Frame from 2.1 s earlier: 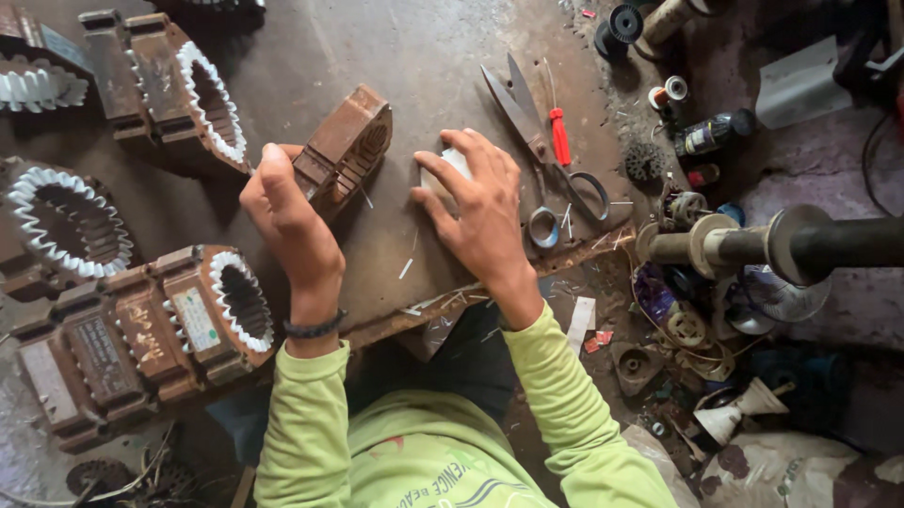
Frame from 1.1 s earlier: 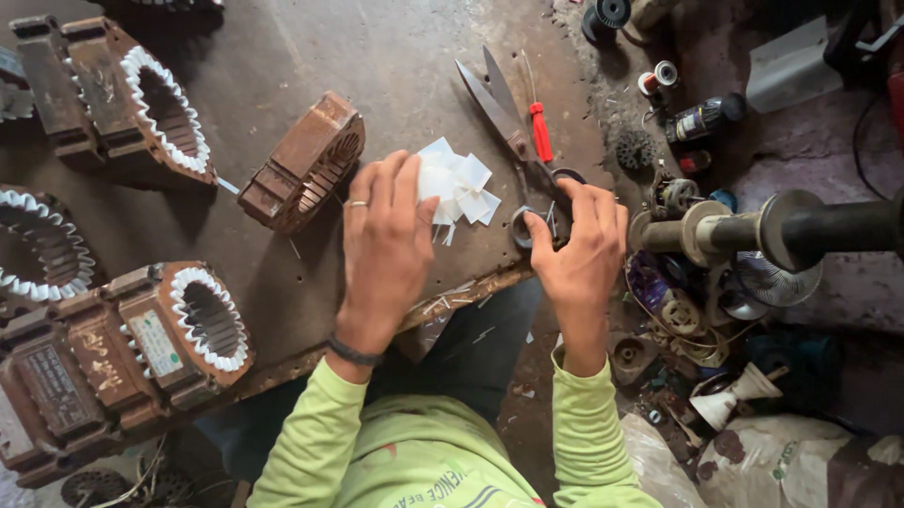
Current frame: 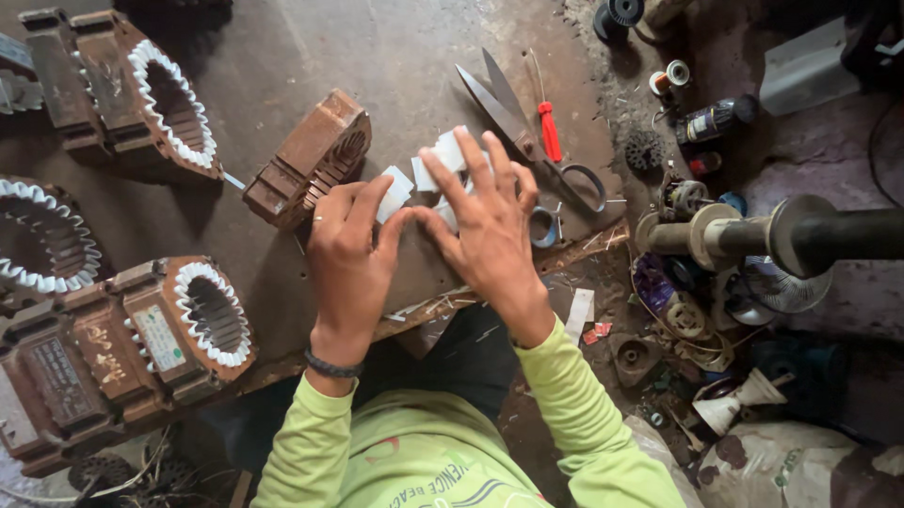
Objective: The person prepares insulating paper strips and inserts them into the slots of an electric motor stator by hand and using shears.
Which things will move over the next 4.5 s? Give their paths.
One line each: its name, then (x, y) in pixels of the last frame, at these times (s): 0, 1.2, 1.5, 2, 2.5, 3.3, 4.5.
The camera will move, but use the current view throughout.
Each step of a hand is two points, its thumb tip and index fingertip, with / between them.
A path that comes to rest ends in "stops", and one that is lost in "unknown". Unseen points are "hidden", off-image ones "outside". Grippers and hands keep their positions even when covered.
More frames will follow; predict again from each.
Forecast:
large metal shears: (534, 152) (543, 175) (492, 307) (433, 347) (437, 347) (449, 340) (448, 344)
pile of white insulating paper pieces: (442, 172) (461, 177) stops
left hand: (406, 214)/(388, 178) (394, 228)/(402, 209) (387, 261)/(397, 246) (370, 255)/(377, 226) (391, 268)/(393, 244) (375, 252)/(384, 241) (403, 268)/(406, 250)
right hand: (417, 213)/(425, 152) (556, 259)/(539, 251) (460, 386)/(459, 356) (452, 447)/(450, 422) (446, 436)/(455, 414) (450, 428)/(462, 410) (446, 410)/(460, 412)

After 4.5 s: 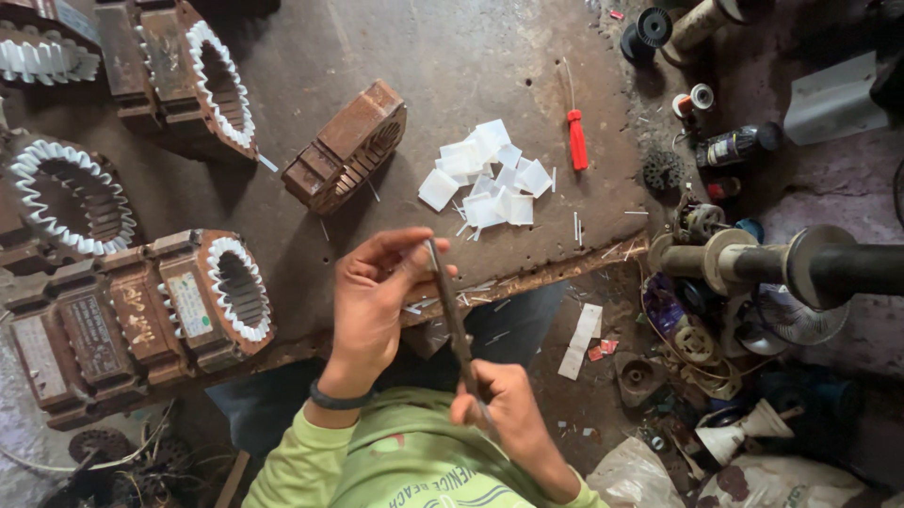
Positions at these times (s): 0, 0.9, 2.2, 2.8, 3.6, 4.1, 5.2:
rusty brown stator core: (345, 147) (345, 147) (339, 141) (343, 204) (349, 209) (355, 216) (320, 98)
large metal shears: (459, 336) (568, 175) stops
small white paper piece: (429, 254) (479, 290) (455, 279) (382, 231) hidden hidden hidden
left hand: (425, 253)/(429, 237) (446, 296)/(459, 284) (344, 186)/(286, 154) (357, 249)/(315, 227) (357, 251)/(321, 225) (356, 253)/(326, 222) (329, 161)/(257, 125)
right hand: (454, 400)/(465, 404) (492, 293)/(505, 274) (469, 281)/(465, 264) (398, 241)/(395, 223) (383, 233)/(390, 214) (389, 217)/(405, 202) (576, 244)/(599, 220)

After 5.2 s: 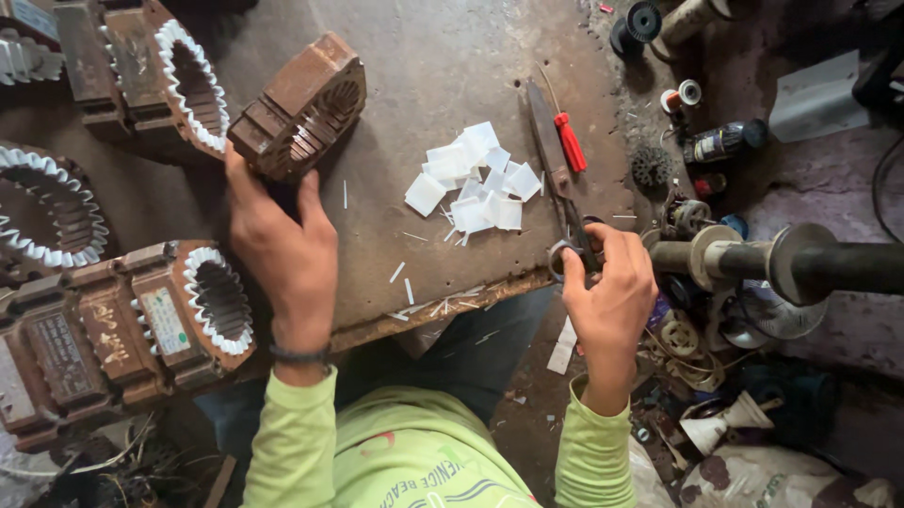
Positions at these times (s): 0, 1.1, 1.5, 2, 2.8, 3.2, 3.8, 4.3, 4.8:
large metal shears: (562, 183) (563, 182) (557, 284) (480, 354) (442, 353) (440, 346) (445, 345) (466, 335) (447, 348)
small white paper piece: hidden (415, 204) (387, 242) (389, 248) (388, 239) (393, 238) (410, 256) (408, 260) (390, 244)
left hand: (310, 172)/(232, 138) (416, 212)/(415, 192) (382, 241)/(391, 218) (386, 248)/(392, 229) (387, 243)/(387, 215) (396, 244)/(393, 219) (412, 258)/(412, 237) (398, 251)/(394, 235) (382, 245)/(387, 224)
right hand: (567, 252)/(590, 227) (569, 254)/(591, 230) (532, 341)/(533, 329) (479, 436)/(466, 393) (455, 436)/(450, 419) (454, 434)/(448, 413) (445, 414)/(455, 407) (461, 410)/(465, 400) (451, 430)/(458, 408)

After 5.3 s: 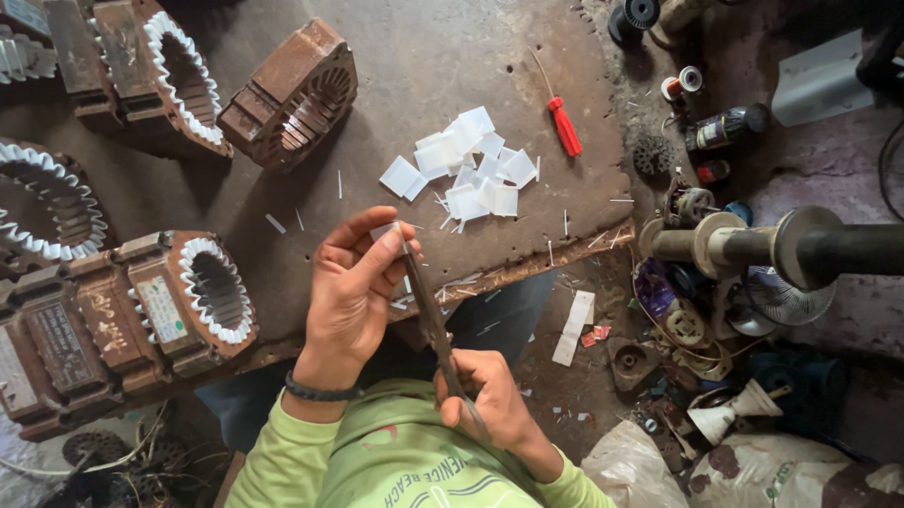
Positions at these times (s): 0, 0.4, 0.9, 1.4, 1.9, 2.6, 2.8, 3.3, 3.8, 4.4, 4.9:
large metal shears: (436, 333) (443, 336) (460, 321) (466, 310) (469, 306) (447, 337) (447, 337) (449, 335) (457, 325) (437, 340) (440, 337)
small white paper piece: (387, 233) (401, 246) (389, 226) (376, 205) (362, 183) stops
small white paper piece: hidden hidden hidden hidden (402, 239) (396, 234) (400, 235) (411, 246) (390, 231) (381, 234) (396, 248)
left hand: (391, 240)/(389, 214) (404, 248)/(406, 225) (360, 198)/(366, 170) (412, 193)/(399, 182) (399, 233)/(413, 220) (397, 237)/(398, 210) (404, 237)/(405, 212) (420, 245)/(423, 224) (383, 226)/(390, 210) (381, 233)/(384, 206) (404, 248)/(408, 227)
right hand: (448, 420)/(448, 399) (442, 412)/(452, 400) (449, 371)/(460, 386) (458, 364)/(465, 377) (456, 362)/(466, 368) (451, 413)/(457, 396) (453, 418)/(453, 399) (437, 395)/(454, 397) (453, 398)/(461, 387) (444, 419)/(449, 398) (430, 399)/(450, 399)

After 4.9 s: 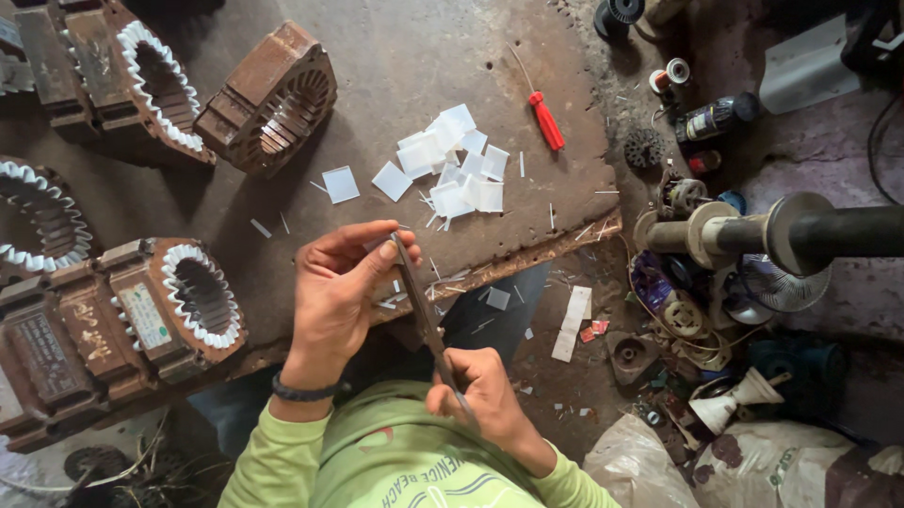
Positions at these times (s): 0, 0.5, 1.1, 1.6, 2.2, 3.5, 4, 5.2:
large metal shears: (432, 336) (470, 310) (574, 319) (541, 318) (438, 329) (441, 326) (425, 334) (462, 306)
small white paper piece: (384, 248) (365, 221) (340, 186) (340, 186) (340, 186) (340, 186) (340, 186) hidden
small white paper piece: (497, 298) (497, 298) (505, 301) (499, 333) (372, 231) (376, 234) (363, 233) hidden
left hand: (389, 248)/(393, 226) (362, 198)/(363, 176) (503, 309)/(506, 283) (491, 335)/(504, 320) (367, 234)/(371, 211) (366, 235)/(369, 205) (364, 234)/(365, 207) (404, 190)/(388, 157)
right hand: (424, 397)/(445, 397) (460, 371)/(466, 382) (537, 359)/(531, 371) (507, 363)/(513, 373) (437, 402)/(448, 385) (437, 401)/(454, 385) (432, 412)/(446, 393) (453, 358)/(460, 370)

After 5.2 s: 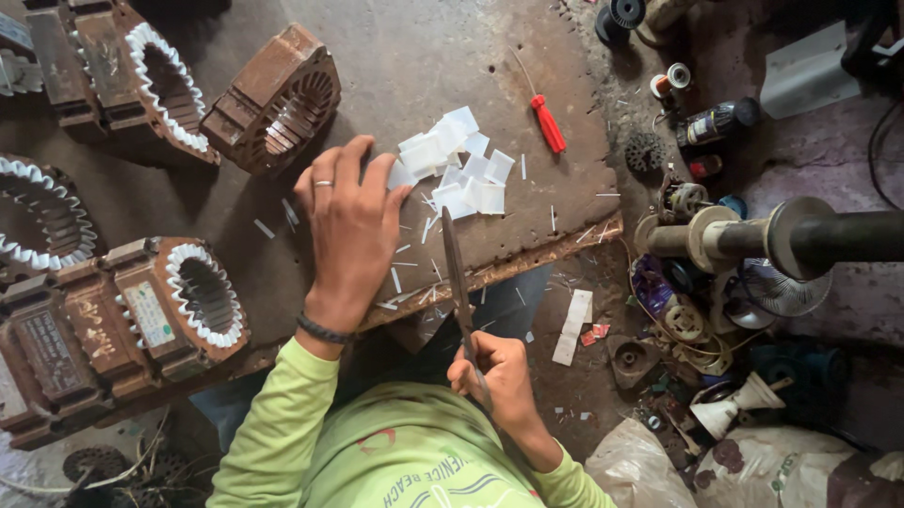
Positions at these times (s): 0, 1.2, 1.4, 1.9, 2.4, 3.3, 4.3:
large metal shears: (462, 309) (457, 308) (456, 307) (454, 309) (442, 327) (437, 332) (471, 304)
small white paper piece: (400, 178) (391, 226) (394, 224) (378, 223) (382, 235) (398, 245) hidden
left hand: (404, 193)/(388, 160) (390, 226)/(365, 193) (388, 224)/(371, 195) (379, 227)/(382, 204) (374, 237)/(379, 214) (401, 248)/(401, 225) (409, 192)/(405, 170)
right hand: (452, 361)/(459, 373) (447, 360)/(458, 369) (448, 359)/(459, 369) (447, 368)/(458, 372) (439, 395)/(455, 384) (436, 404)/(446, 390) (455, 355)/(464, 368)

